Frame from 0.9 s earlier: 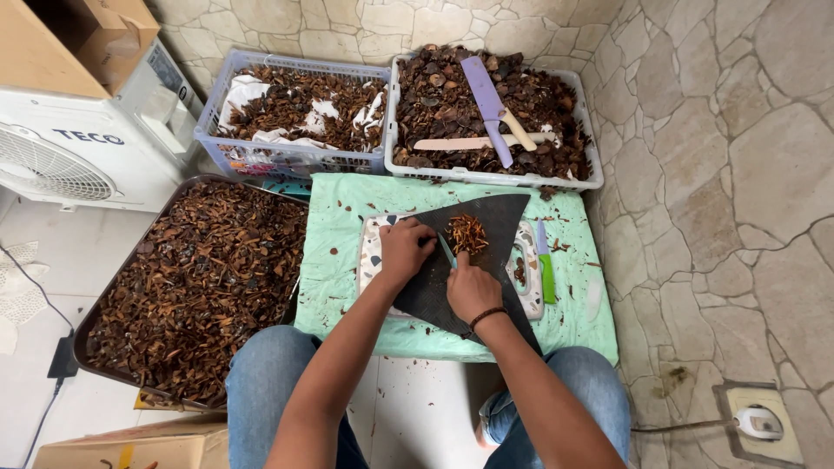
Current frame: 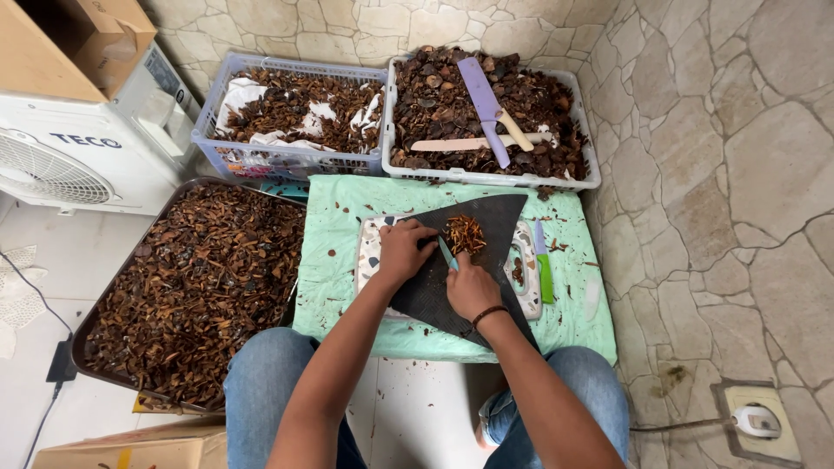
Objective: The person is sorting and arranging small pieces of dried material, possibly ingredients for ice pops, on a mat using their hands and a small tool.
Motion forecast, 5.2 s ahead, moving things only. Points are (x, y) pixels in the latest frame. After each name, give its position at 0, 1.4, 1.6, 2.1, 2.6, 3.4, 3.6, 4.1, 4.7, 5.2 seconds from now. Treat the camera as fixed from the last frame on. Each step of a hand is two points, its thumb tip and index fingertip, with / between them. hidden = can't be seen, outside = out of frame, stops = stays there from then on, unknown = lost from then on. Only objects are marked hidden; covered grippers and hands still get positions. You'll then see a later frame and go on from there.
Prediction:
left hand: (433, 245)/(433, 234) (423, 245)/(427, 233) (417, 238)/(419, 228) (424, 242)/(423, 235) stops
right hand: (453, 269)/(461, 270) (453, 272)/(460, 270) (450, 272)/(459, 269) (445, 272)/(453, 270) (440, 268)/(447, 268) (438, 266)/(446, 269) (439, 267)/(447, 270) (440, 282)/(449, 279) (452, 268)/(460, 268) (443, 265)/(451, 266)

